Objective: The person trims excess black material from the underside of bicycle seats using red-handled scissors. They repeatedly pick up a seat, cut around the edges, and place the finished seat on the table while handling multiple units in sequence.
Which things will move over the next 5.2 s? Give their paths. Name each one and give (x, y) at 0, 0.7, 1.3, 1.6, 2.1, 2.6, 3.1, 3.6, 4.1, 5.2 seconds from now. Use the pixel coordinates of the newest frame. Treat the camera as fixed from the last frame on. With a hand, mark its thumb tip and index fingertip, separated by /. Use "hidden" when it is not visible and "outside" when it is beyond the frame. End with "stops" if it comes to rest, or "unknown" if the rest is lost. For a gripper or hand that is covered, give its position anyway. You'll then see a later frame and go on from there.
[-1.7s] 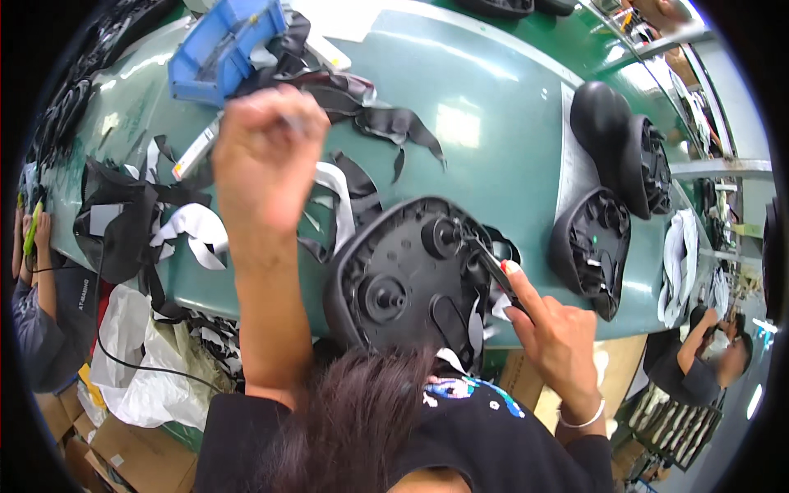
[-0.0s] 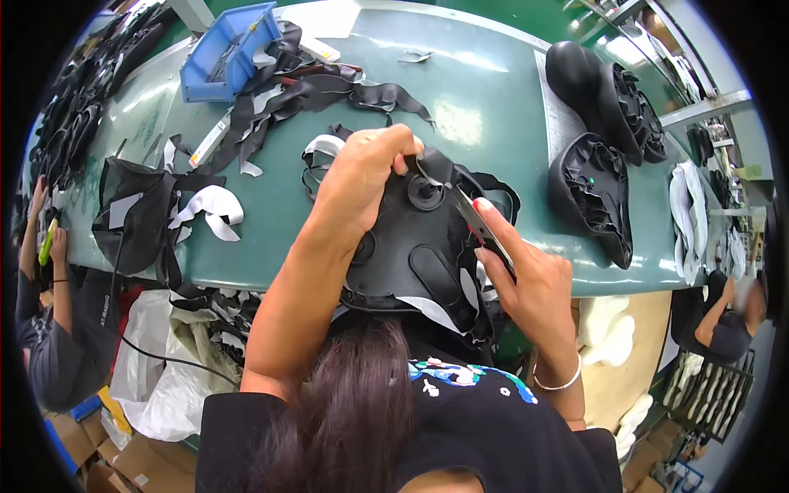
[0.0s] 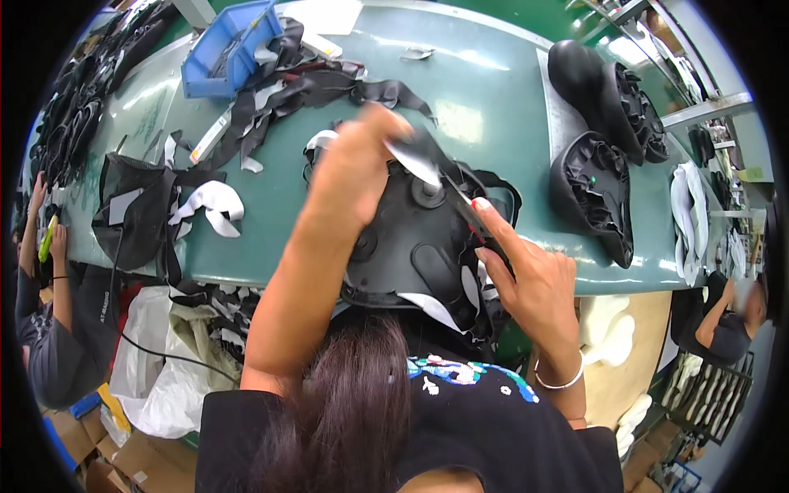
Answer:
red utility knife: (478, 223) (538, 41) outside outside (541, 121) (245, 156) (297, 78) (316, 229) (361, 187) (303, 220)
red-handled pliers: (316, 69) (316, 69) (316, 69) (316, 69) (316, 69) (302, 78) (383, 110) (407, 144) (423, 156) (391, 186)
black bicycle saddle: (413, 246) (464, 62) outside stops
black bicycle saddle with green sticker: hidden outside outside outside (451, 50) stops
black bicycle saddle: hidden outside outside outside (524, 32) stops
long black-and-white trim strip: (417, 154) (369, 63) hidden hidden hidden hidden hidden hidden hidden hidden
curled black-and-white scrap strips: (320, 150) (320, 150) (320, 150) (320, 150) (299, 250) hidden hidden hidden hidden hidden
black scrap strips: (388, 95) (388, 95) (388, 95) (388, 95) (388, 95) (388, 95) (388, 95) (309, 273) hidden hidden
left hand: (386, 116)/(388, 129) (325, 37)/(339, 49) outside outside (405, 246)/(405, 221) (246, 135)/(263, 139) (309, 86)/(293, 79) (318, 248)/(309, 231) (372, 183)/(386, 157) (309, 231)/(335, 202)
right hand: (492, 255)/(492, 205) (522, 51)/(526, 48) outside outside (528, 134)/(520, 103) (323, 97)/(320, 84) (395, 117)/(395, 132) (433, 141)/(437, 140) (445, 176)/(418, 167) (391, 220)/(394, 196)

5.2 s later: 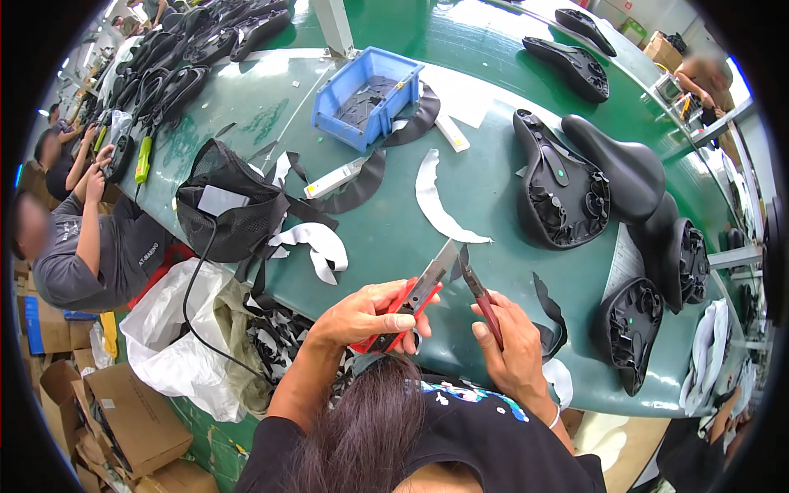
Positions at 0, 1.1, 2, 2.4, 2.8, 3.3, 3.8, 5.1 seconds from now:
red utility knife: (407, 303) (375, 263) (579, 297) (595, 322) (567, 313) (567, 313) (542, 360) (549, 311)
red-handled pliers: (482, 299) (416, 164) (454, 169) stops
black bicycle saddle with green sticker: (561, 187) (561, 187) (561, 187) (555, 206) (494, 288) (489, 282) (476, 299) (476, 309)
left hand: (414, 319)/(433, 294) (379, 265)/(401, 243) (544, 202)/(518, 166) (525, 189)/(514, 169) (487, 252)/(479, 234) (508, 242)/(495, 220) (472, 268)/(462, 242) (530, 265)/(530, 259)
right hand: (474, 327)/(481, 307) (414, 178)/(416, 193) (569, 293)/(574, 275) (585, 318)/(598, 305) (552, 325)/(565, 301) (565, 335)/(568, 305) (537, 377)/(563, 344) (544, 339)/(559, 307)

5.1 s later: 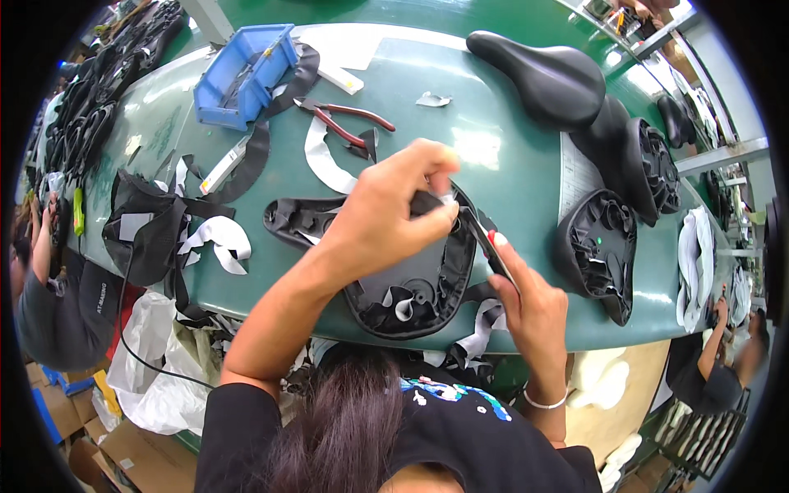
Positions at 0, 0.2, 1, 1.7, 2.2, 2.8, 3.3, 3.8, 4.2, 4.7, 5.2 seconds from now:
red utility knife: (489, 249) (491, 237) (487, 236) (485, 238) (478, 202) (510, 260) (482, 348) (601, 111) (496, 170) (531, 257) (484, 301)
black bicycle saddle with green sticker: (397, 265) (398, 252) (398, 244) (402, 238) (412, 270) (415, 289) (420, 283) (426, 18) outside outside hidden
black bicycle saddle: (546, 81) (546, 81) (546, 81) (546, 81) (546, 81) (546, 81) (546, 81) (556, 82) (514, 93) (401, 221) (400, 246)
long black-and-white trim strip: (432, 201) (438, 190) (440, 191) (431, 152) (309, 226) (455, 225) (231, 141) (349, 184) (401, 268) (401, 268) hidden
left hand: (440, 197)/(439, 189) (421, 197)/(419, 181) (442, 202)/(425, 198) (422, 153)/(412, 161) (286, 197)/(346, 215) (463, 218)/(456, 213) (155, 140)/(185, 136) (408, 148)/(407, 150) (400, 118)/(430, 138) (417, 146)/(415, 147) (376, 171)/(371, 182)
right hand: (493, 283)/(500, 242) (494, 263)/(500, 222) (499, 263)/(497, 223) (494, 265)/(494, 221) (515, 227)/(483, 195) (524, 289)/(510, 245) (485, 374)/(495, 336) (591, 109)/(594, 102) (509, 185)/(511, 159) (526, 279)/(538, 242) (483, 327)/(496, 284)

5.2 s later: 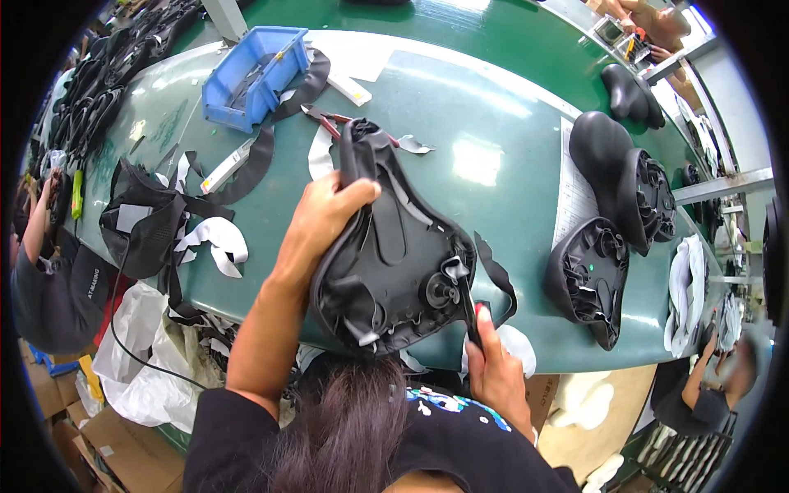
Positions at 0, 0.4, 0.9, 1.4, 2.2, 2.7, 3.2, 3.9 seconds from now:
red utility knife: (472, 318) (487, 214) (528, 292) (486, 287) (501, 236) (522, 283) (528, 263) (516, 305)
black bicycle saddle: (392, 259) (379, 277) (398, 289) (381, 272) (425, 247) (438, 309) (454, 290) (432, 293)
long black-and-white trim strip: hidden hidden (434, 252) (465, 237) (376, 199) (198, 149) (462, 205) (465, 186)
left hand: (373, 184)/(367, 194) (339, 224)/(317, 204) (448, 270)/(422, 271) (461, 243)/(439, 279) (369, 144)/(408, 171) (146, 121)/(173, 182) (457, 205)/(449, 228) (468, 202)/(459, 210)
right hand: (470, 343)/(484, 302) (476, 250)/(498, 206) (511, 310)/(527, 264) (484, 324)/(494, 284) (518, 272)/(506, 232) (543, 307)/(528, 266) (553, 291)/(539, 254) (527, 339)/(531, 295)

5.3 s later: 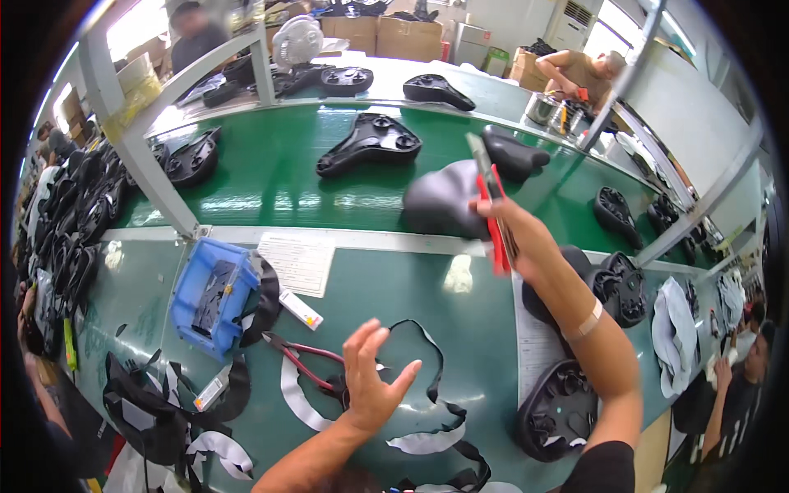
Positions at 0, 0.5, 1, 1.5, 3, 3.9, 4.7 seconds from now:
red utility knife: (493, 210) (540, 176) (517, 170) (537, 396) (412, 438) (464, 463) (440, 467)
black bicycle saddle with green sticker: (446, 201) (436, 353) (433, 352) (394, 425) outside outside outside
wide black bicycle saddle: (515, 153) (525, 149) (501, 152) (496, 327) stops
long black-and-white trim strip: hidden hidden hidden hidden hidden (359, 432) (365, 401)
left hand: (419, 363)/(393, 335) (386, 328)/(396, 318) (398, 353)/(394, 343) (365, 378)/(373, 349) (398, 455)/(389, 436) (387, 427)/(393, 440) (363, 398)/(363, 406)
right hand: (485, 200)/(477, 198) (531, 157)/(531, 158) (512, 158)/(520, 159) (536, 398)/(530, 377) (415, 465)/(428, 417) (467, 480)/(461, 456) (443, 484)/(447, 454)

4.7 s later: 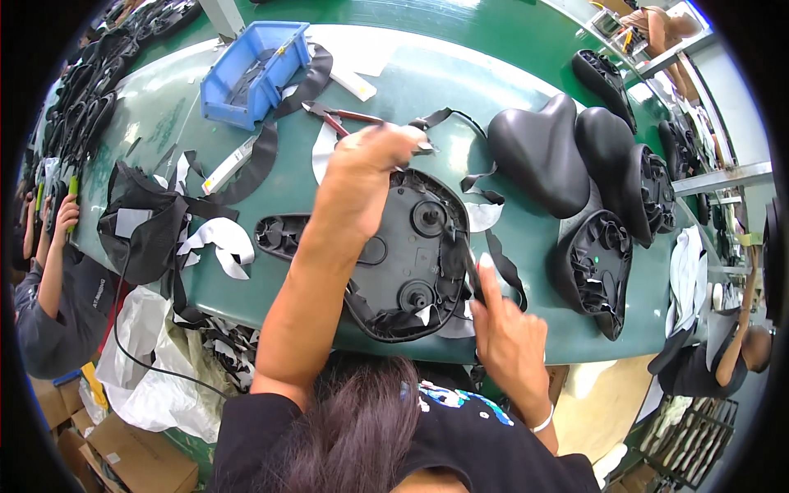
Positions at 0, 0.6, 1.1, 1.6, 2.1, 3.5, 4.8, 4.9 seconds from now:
red utility knife: (476, 277) (497, 272) (473, 240) (508, 293) (574, 284) (498, 261) (478, 297) (474, 291)
black bicycle saddle with green sticker: (394, 256) (405, 277) (383, 320) (408, 325) (431, 311) (419, 0) hidden hidden
black bicycle saddle with green sticker: (603, 84) (603, 84) (603, 84) (603, 84) (603, 84) (400, 248) (388, 303) (386, 295)
long black-and-white trim strip: (417, 145) (448, 188) (355, 178) (457, 275) (377, 205) hidden hidden hidden
left hand: (417, 139)/(413, 154) (441, 183)/(427, 176) (340, 161)/(360, 202) (471, 265)/(463, 261) (395, 253)/(387, 231) (402, 174)/(401, 169) (430, 270)/(401, 276) (427, 242)/(408, 259)
right hand: (474, 304)/(487, 257) (505, 290)/(501, 252) (505, 265)/(480, 232) (519, 321)/(510, 278) (562, 295)/(578, 263) (510, 286)/(503, 243) (493, 324)/(496, 280) (483, 329)/(482, 287)

